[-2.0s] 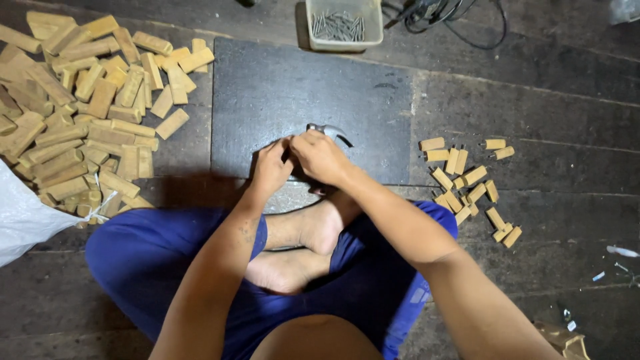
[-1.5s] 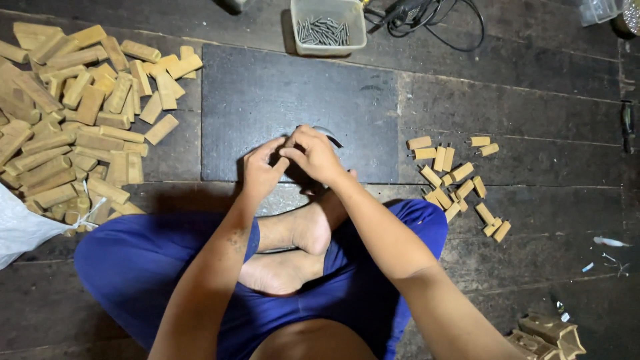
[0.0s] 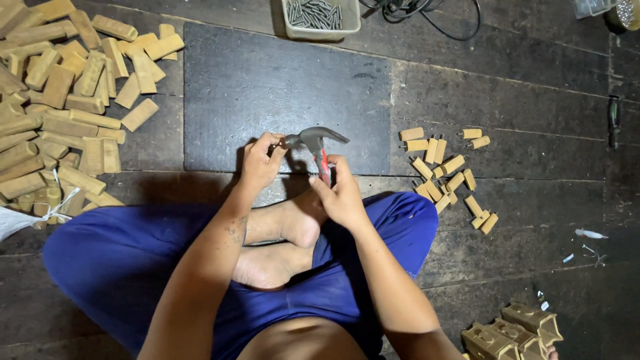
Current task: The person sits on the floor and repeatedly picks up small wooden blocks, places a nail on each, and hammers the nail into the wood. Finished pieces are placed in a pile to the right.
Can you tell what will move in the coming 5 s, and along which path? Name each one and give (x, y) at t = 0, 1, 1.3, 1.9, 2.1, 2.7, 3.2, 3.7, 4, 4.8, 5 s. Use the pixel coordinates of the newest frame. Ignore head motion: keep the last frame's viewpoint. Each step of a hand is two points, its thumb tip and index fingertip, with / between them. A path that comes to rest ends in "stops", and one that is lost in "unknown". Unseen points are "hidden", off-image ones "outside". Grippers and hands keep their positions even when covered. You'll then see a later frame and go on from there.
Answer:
claw hammer with red and black handle: (321, 160) (304, 158) (316, 159) (340, 164) (336, 159) (309, 148) (311, 157) (322, 157) (311, 158) (298, 157) (311, 153)
small wooden block: (277, 149) (275, 148) (277, 145) (274, 138) (277, 138) (278, 140) (278, 138) (284, 137) (278, 140) (273, 142) (277, 137)
left hand: (284, 144)/(281, 146) (283, 147)/(278, 147) (283, 148)/(283, 145) (280, 138)/(280, 124) (285, 137)/(286, 128) (285, 138)/(284, 139) (280, 139)/(284, 128) (284, 139)/(291, 136) (273, 138)/(281, 137) (270, 145)/(278, 134) (276, 139)/(283, 133)
right hand: (314, 178)/(322, 162) (308, 175)/(295, 152) (315, 182)/(312, 158) (332, 180)/(342, 148) (328, 176)/(340, 142) (306, 165)/(304, 131) (304, 176)/(307, 145) (314, 173)/(319, 145) (307, 175)/(310, 146) (298, 172)/(298, 149) (304, 173)/(309, 149)

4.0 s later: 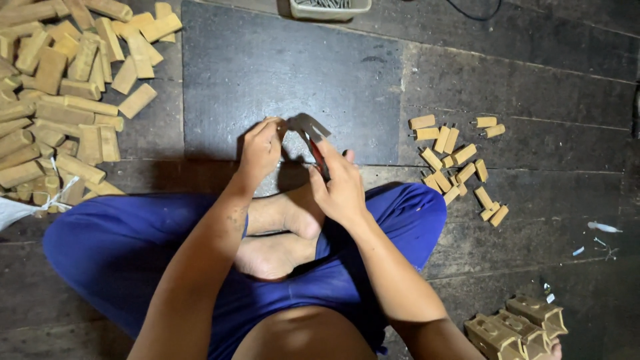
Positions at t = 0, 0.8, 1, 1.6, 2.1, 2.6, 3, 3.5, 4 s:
left hand: (276, 127)/(285, 126) (273, 134)/(282, 123) (279, 129)/(286, 122) (276, 132)/(271, 107) (272, 130)/(270, 108) (279, 137)/(278, 125) (280, 135)/(276, 127) (281, 134)/(279, 127) (277, 134)/(274, 130)
right hand: (311, 168)/(315, 138) (302, 164)/(302, 140) (308, 165)/(313, 140) (303, 163)/(306, 138) (307, 164)/(310, 149) (319, 169)/(327, 135) (312, 171)/(322, 145) (303, 176)/(303, 138) (308, 169)/(303, 137)

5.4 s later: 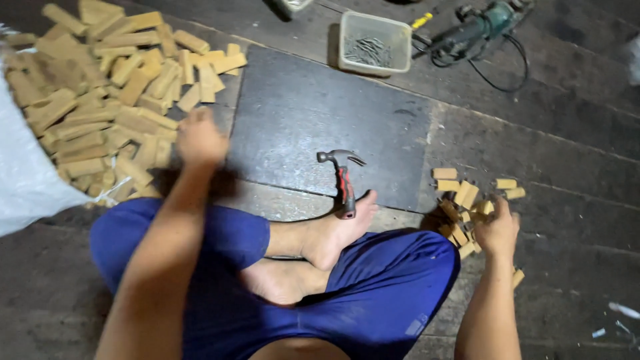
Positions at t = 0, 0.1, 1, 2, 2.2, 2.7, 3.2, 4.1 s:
small wooden block: (485, 207) (497, 229) stops
small wooden block: hidden hidden (266, 120) (307, 148) (309, 150) (310, 150) (306, 157) (301, 150)
short metal nail: hidden hidden hidden (357, 74) (327, 134) (316, 144) hidden hidden
left hand: (225, 136)/(210, 117) (204, 132)/(201, 111) (273, 127)/(260, 113) (317, 157)/(310, 144) (320, 157)/(311, 142) (310, 158)/(311, 145) (317, 164)/(324, 148) (310, 146)/(305, 145)
right hand: (471, 211)/(492, 194) (473, 201)/(506, 188) (358, 54)/(357, 44) (364, 71)/(357, 70) (326, 134)/(326, 123) (318, 145)/(318, 141) (307, 157)/(302, 143) (308, 155)/(311, 143)

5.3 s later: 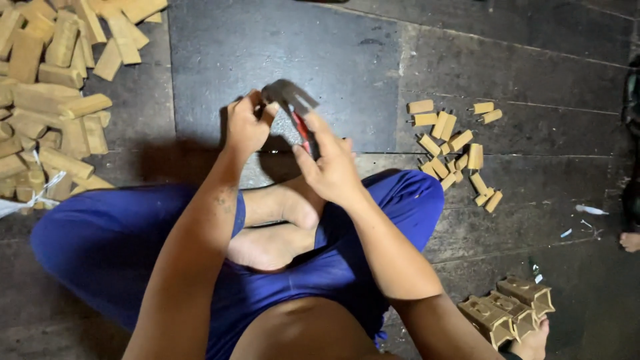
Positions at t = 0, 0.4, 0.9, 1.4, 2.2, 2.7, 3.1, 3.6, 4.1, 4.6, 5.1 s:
claw hammer with red and black handle: (297, 119) (302, 121) (314, 117) (302, 124) (300, 130) (304, 127) (313, 134) (303, 149) stops
small wooden block: (268, 110) (270, 111) (272, 109) (278, 114) (275, 114) (279, 111) (265, 102) (385, 133) hidden hidden hidden
small wooden block: (86, 105) (86, 105) (86, 105) (86, 105) (86, 105) (86, 105) (86, 105) (86, 105) (93, 102) (100, 99) (108, 95)
short metal nail: hidden hidden (273, 101) hidden hidden (279, 105) (257, 90) hidden hidden hidden hidden
left hand: (274, 105)/(268, 102) (277, 108)/(276, 106) (286, 116)/(274, 107) (280, 116)/(276, 97) (281, 117)/(278, 99) (286, 115)/(279, 99) (273, 100)/(259, 77) (344, 134)/(330, 106) (140, 121)/(135, 90) (149, 126)/(133, 105) (135, 109)/(98, 71)
right hand: (297, 146)/(297, 108) (298, 144)/(303, 109) (310, 143)/(315, 109) (300, 148)/(301, 116) (300, 152)/(302, 133) (305, 152)/(306, 137) (310, 150)/(317, 129) (387, 142)/(392, 117) (434, 105)/(451, 88) outside outside

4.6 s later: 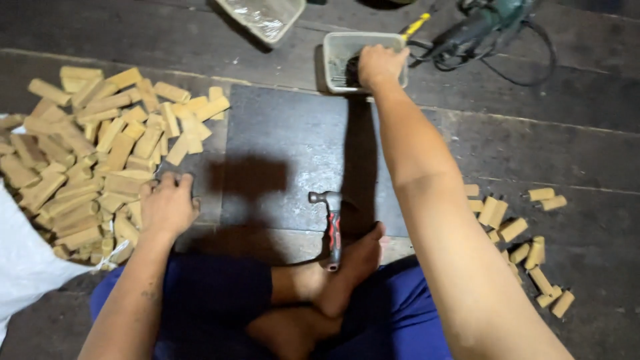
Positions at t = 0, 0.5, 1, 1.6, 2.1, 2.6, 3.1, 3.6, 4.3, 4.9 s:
claw hammer with red and black handle: (333, 226) (333, 226) (333, 226) (333, 226) (333, 226) (333, 226) (333, 226) (333, 226) (351, 207) (325, 209)
small wooden block: (161, 187) (165, 186) (271, 190) (306, 199) (304, 187) (305, 188) (303, 187) (303, 188) stops
short metal nail: hidden hidden (386, 166) (327, 196) (317, 181) (306, 184) hidden hidden (303, 187) (303, 186)
left hand: (197, 201)/(187, 182) (183, 197)/(160, 167) (279, 201)/(269, 183) (317, 212)/(313, 187) (306, 196)/(304, 178) (306, 196)/(304, 179) (299, 195)/(301, 180) (303, 190)/(304, 188) stops
right hand: (372, 63)/(369, 61) (375, 74)/(369, 60) (388, 170)/(398, 149) (324, 203)/(327, 191) (316, 183)/(322, 176) (309, 185)/(312, 181) (309, 189)/(310, 195) (294, 197)/(298, 196) (329, 232)/(345, 210) (324, 240)/(317, 204)

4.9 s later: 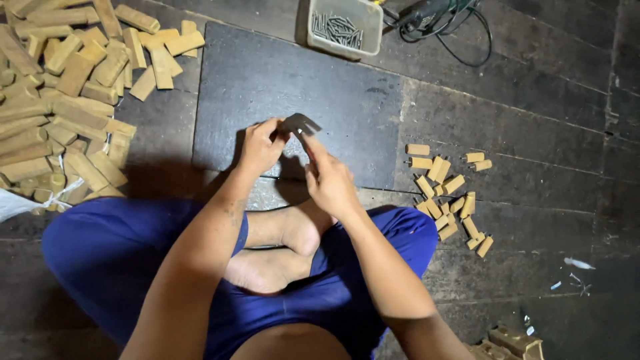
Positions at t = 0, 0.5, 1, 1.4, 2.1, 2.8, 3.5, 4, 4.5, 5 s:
claw hammer with red and black handle: (307, 146) (324, 144) (312, 145) (328, 143) (302, 158) (324, 169) (320, 179) stops
small wooden block: (280, 133) (281, 132) (281, 136) (283, 136) (300, 147) (297, 139) (359, 182) hidden hidden hidden
small wooden block: (162, 69) (162, 69) (162, 69) (162, 69) (162, 69) (162, 69) (162, 69) (159, 65) (225, 87) (250, 102)
left hand: (286, 132)/(289, 127) (289, 137)/(285, 119) (287, 139)/(288, 123) (289, 139)/(282, 124) (284, 153)/(287, 136) (307, 153)/(289, 111) (337, 179)/(336, 159) (180, 83)/(162, 64) (240, 99)/(210, 63) (263, 118)/(245, 88)
right hand: (308, 171)/(304, 134) (318, 165)/(322, 131) (312, 170)/(314, 154) (321, 162)/(326, 147) (305, 176)/(307, 165) (316, 182)/(319, 180) (353, 192)/(356, 163) (432, 181)/(449, 170) (321, 28)/(330, 16) (338, 9)/(340, 17)

